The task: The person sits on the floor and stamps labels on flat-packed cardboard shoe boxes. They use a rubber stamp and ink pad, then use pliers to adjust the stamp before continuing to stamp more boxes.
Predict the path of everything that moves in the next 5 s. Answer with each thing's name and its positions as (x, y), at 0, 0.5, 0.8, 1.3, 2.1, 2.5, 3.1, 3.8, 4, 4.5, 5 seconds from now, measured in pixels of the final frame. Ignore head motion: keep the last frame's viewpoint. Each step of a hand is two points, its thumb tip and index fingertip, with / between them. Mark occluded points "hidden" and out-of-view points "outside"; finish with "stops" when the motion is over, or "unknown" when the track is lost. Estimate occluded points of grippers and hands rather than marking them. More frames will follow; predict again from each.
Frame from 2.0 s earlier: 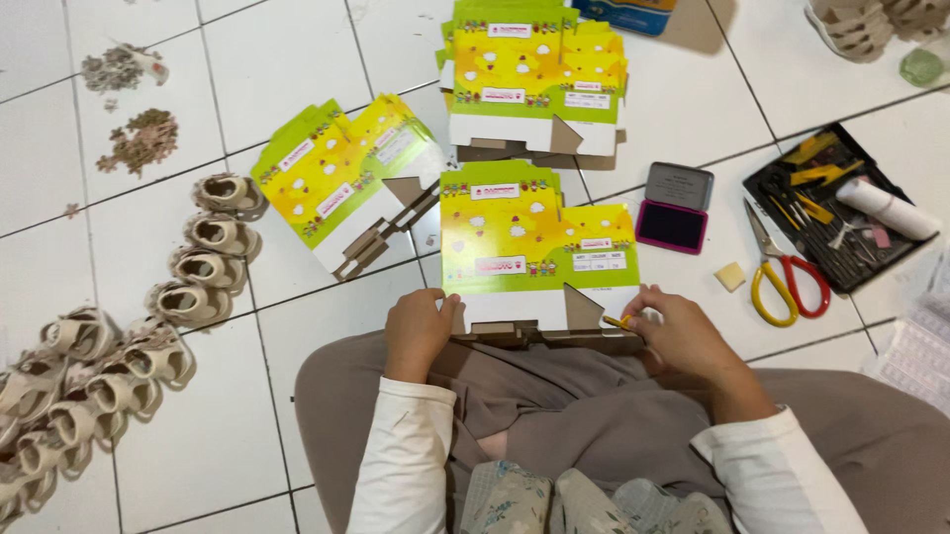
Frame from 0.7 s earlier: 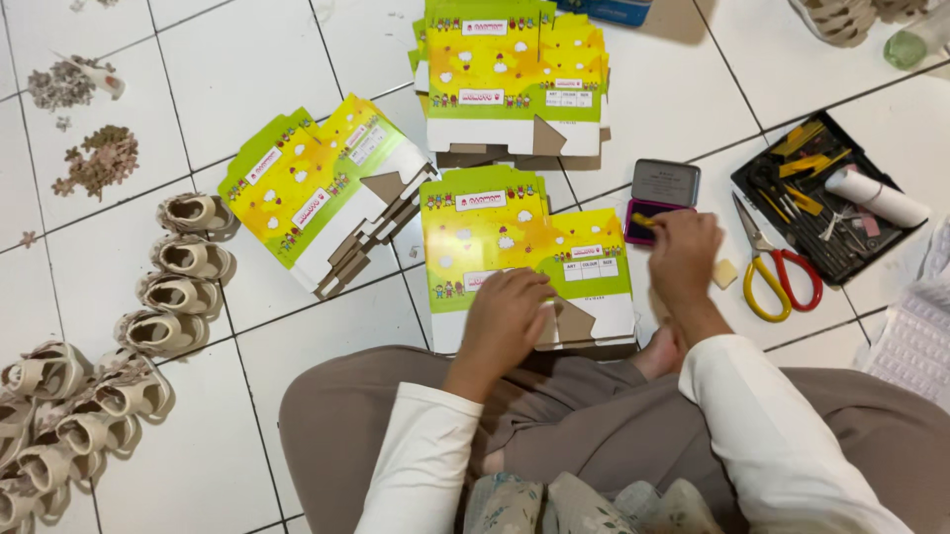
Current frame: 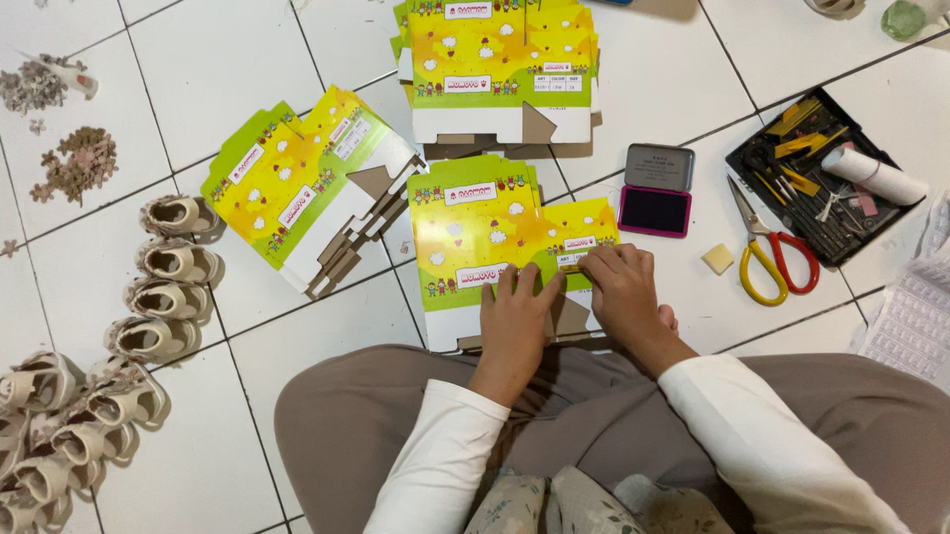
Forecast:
small yellow and black rubber stamp: (582, 268) (628, 243) (610, 321) (667, 289) (648, 274) (637, 273) (555, 298) (513, 294) (521, 302) stops
black loop-handled pliers: hidden hidden hidden hidden hidden hidden hidden hidden hidden (892, 145) (801, 176)
flat yellow-green cardboard shoe box: (506, 254) (506, 254) (511, 251) (444, 161) (312, 184) stops
left hand: (540, 324)/(558, 273) (491, 287)/(470, 255) (450, 308)/(432, 321) (364, 261)/(361, 240) (399, 246)/(404, 228) (413, 235)/(406, 221) (551, 306)/(558, 302) (515, 303)/(520, 291) (522, 310)/(527, 304) stops
right hand: (589, 277)/(582, 266) (636, 258)/(632, 251) (625, 319)/(625, 316) (679, 287)/(670, 286) (656, 273)/(652, 268) (646, 272)/(644, 268) (570, 317)/(563, 300) (749, 179)/(781, 161) (724, 180)/(753, 165) (839, 146)/(868, 142) (775, 175)/(786, 168)

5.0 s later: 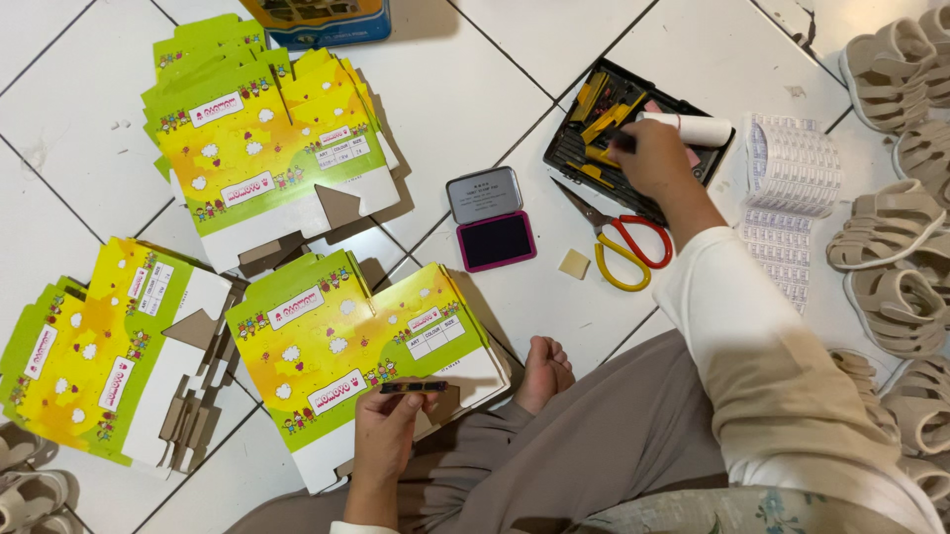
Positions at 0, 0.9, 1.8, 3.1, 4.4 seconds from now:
small yellow and black rubber stamp: (413, 387) (403, 411) (411, 441) (403, 450) (403, 444)
yellow and black rubber type holder strip: (603, 154) (375, 403) (342, 473) (347, 476) (349, 465)
black loop-handled pliers: (626, 142) (480, 335) (515, 405) (469, 451) (455, 443)
left hand: (416, 396)/(420, 383) (412, 409)/(396, 389) (413, 446)/(392, 429) (415, 445)/(398, 430) (417, 441)/(399, 424)
right hand: (604, 150)/(611, 139) (440, 351)/(441, 336) (487, 436)/(483, 390) (442, 485)/(441, 434) (430, 475)/(426, 430)

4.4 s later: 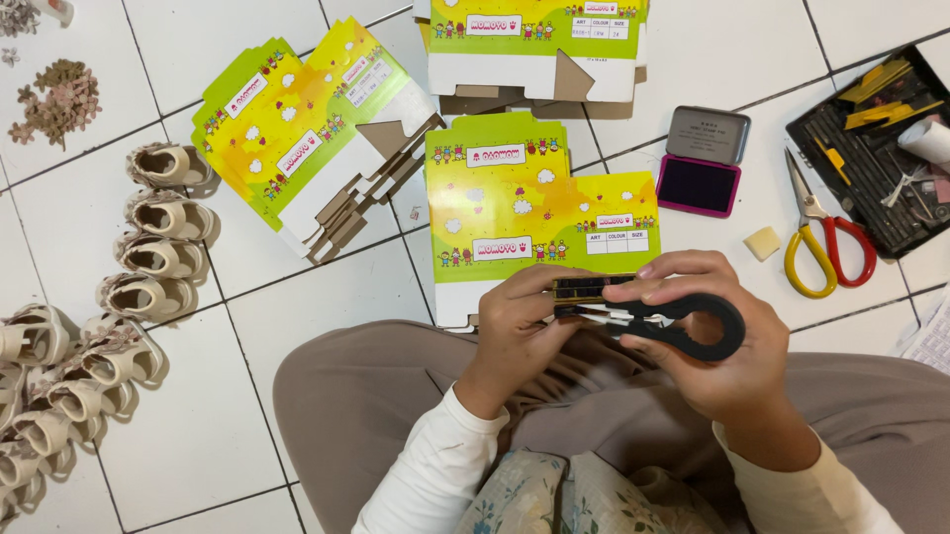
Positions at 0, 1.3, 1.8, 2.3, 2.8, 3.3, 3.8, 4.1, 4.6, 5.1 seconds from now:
small yellow and black rubber stamp: (579, 310) (587, 306) (589, 304) (589, 306) (584, 321) (601, 304) (557, 331) (554, 325) (554, 313) (551, 306)
yellow and black rubber type holder strip: (594, 286) (592, 288) (593, 284) (598, 286) (585, 302) (603, 286) (565, 349) (560, 343) (559, 330) (556, 324)
black loop-handled pliers: (668, 322) (736, 282) (745, 284) (761, 268) (684, 319) (720, 300) (684, 322) (682, 320) (664, 300) (664, 301)
left hand: (589, 315)/(589, 290) (576, 304)/(581, 285) (579, 301)/(582, 282) (585, 302)/(589, 279) (592, 317)/(598, 301) (594, 312)/(592, 291) (566, 302)/(606, 332) (566, 292)/(590, 333) (561, 288)/(596, 305) (560, 278)/(593, 304)
right hand: (617, 342)/(648, 298) (678, 298)/(719, 259) (682, 296)/(727, 263) (705, 276)/(794, 217) (630, 318)/(699, 279) (661, 303)/(747, 264) (633, 329)/(703, 289) (634, 323)/(703, 287) (628, 315)/(677, 264) (628, 310)/(681, 263)

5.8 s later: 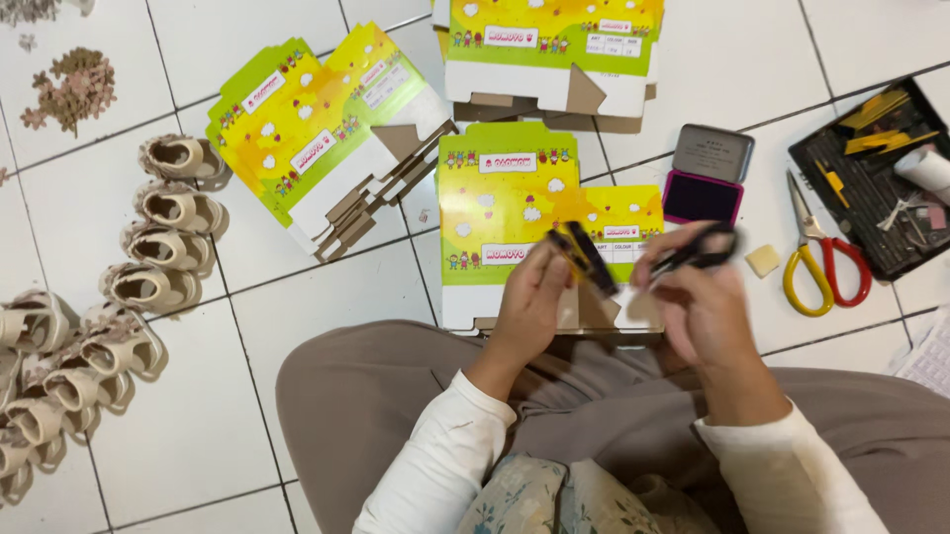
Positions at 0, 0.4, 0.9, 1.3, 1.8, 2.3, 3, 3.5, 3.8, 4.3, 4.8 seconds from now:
small yellow and black rubber stamp: (574, 263) (591, 261) (553, 241) (536, 239) (533, 241) (559, 249) (591, 255) (706, 188) (683, 194) (655, 206) (607, 255)
yellow and black rubber type holder strip: (592, 258) (597, 246) (742, 182) (822, 167) (822, 157) stops
black loop-handled pliers: (692, 254) (656, 257) (792, 180) (874, 164) (879, 161) (873, 167) stops
left hand: (568, 255)/(586, 253) (583, 267)/(586, 256) (549, 246)/(557, 235) (535, 246)/(541, 236) (533, 249)/(539, 241) (556, 253)/(563, 244) (593, 270)/(596, 249) (562, 302)/(561, 279) (556, 343)/(587, 272) (565, 317)/(590, 266) (563, 310)/(582, 260)
right hand: (653, 270)/(668, 241) (613, 265)/(613, 250) (745, 179)/(743, 181) (826, 166)/(823, 170) (839, 156)/(849, 161) (687, 191)/(677, 176) (603, 260)/(605, 256) (715, 193)/(713, 187) (690, 197)/(689, 191) (669, 214)/(665, 206) (622, 262)/(614, 251)

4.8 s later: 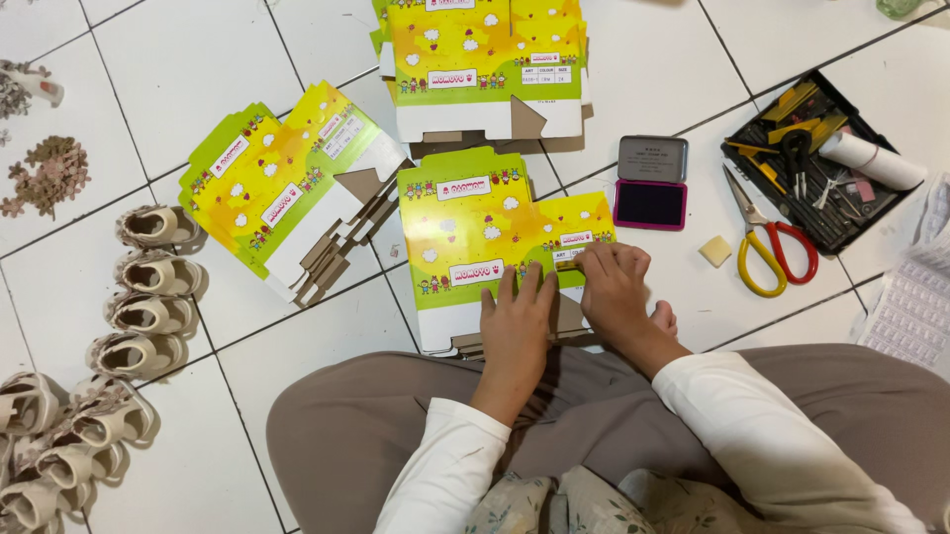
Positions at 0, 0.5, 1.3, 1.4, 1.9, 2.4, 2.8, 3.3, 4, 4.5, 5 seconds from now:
small yellow and black rubber stamp: (572, 266) (571, 266) (618, 314) (619, 316) (653, 178) (644, 198) (582, 256) (576, 264) (611, 314) (660, 202) (638, 198)
flat yellow-green cardboard shoe box: (502, 252) (502, 252) (509, 254) (508, 251) (485, 95) (503, 48) (503, 48) (503, 48) (503, 48) (503, 48) hidden
flat yellow-green cardboard shoe box: hidden hidden hidden hidden (504, 256) (504, 256) (504, 256) (504, 256) (505, 255) (496, 127) (499, 59)
left hand: (538, 322)/(548, 273) (542, 321)/(554, 265) (436, 327)/(419, 337) (436, 328)/(418, 334) (392, 217)/(371, 201) (518, 294)/(508, 270) (536, 344)/(551, 280) (527, 320)/(555, 269) (441, 333)/(415, 341) (401, 233)/(379, 216) (515, 297)/(505, 269)
right hand: (587, 270)/(578, 261) (588, 271)/(573, 259) (632, 314)/(628, 312) (634, 314)/(629, 314) (667, 176)/(662, 171) (654, 198)/(651, 192) (603, 257)/(591, 249) (587, 271)/(578, 261) (626, 307)/(622, 303) (676, 203)/(671, 198) (649, 201)/(645, 194)

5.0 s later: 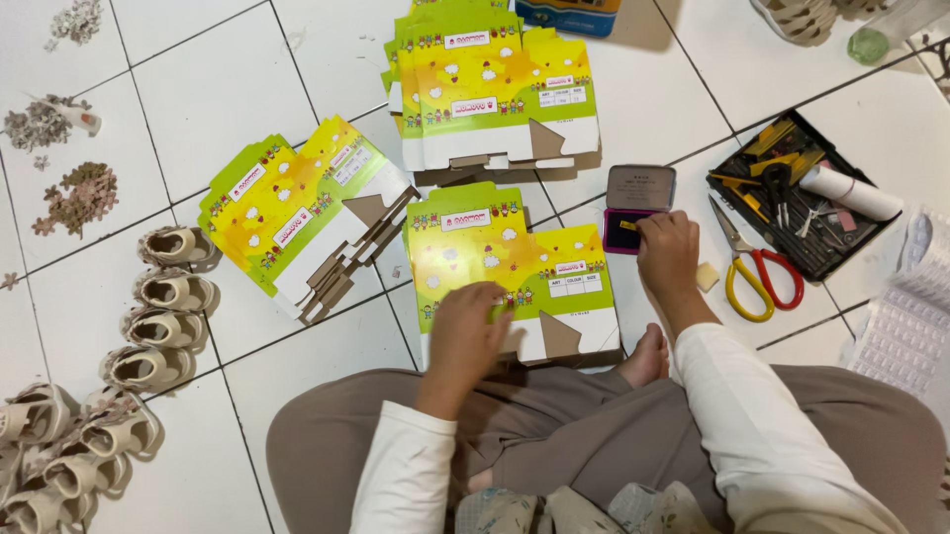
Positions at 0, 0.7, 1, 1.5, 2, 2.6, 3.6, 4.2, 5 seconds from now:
small yellow and black rubber stamp: (631, 225) (562, 274) (559, 273) (572, 255) (590, 332) (646, 230) (557, 277) (580, 251) (655, 259)
flat yellow-green cardboard shoe box: (505, 276) (505, 276) (505, 276) (505, 276) (491, 272) (488, 89) stops
flat yellow-green cardboard shoe box: hidden hidden hidden hidden hidden (493, 262) (493, 262) (493, 262) (483, 191)
left hand: (510, 317)/(501, 290) (521, 324)/(545, 287) (519, 326)/(543, 286) (532, 333)/(527, 268) (440, 332)/(418, 349) (410, 261)/(397, 245) (530, 339)/(540, 288) (531, 326)/(511, 264) (391, 283)/(377, 262)
right hand: (641, 229)/(637, 222) (579, 279)/(568, 267) (577, 278)/(564, 265) (589, 263)/(581, 256) (601, 327)/(600, 324) (656, 228)/(653, 225) (575, 284)/(560, 271) (600, 253)/(592, 250) (662, 256)/(656, 256)

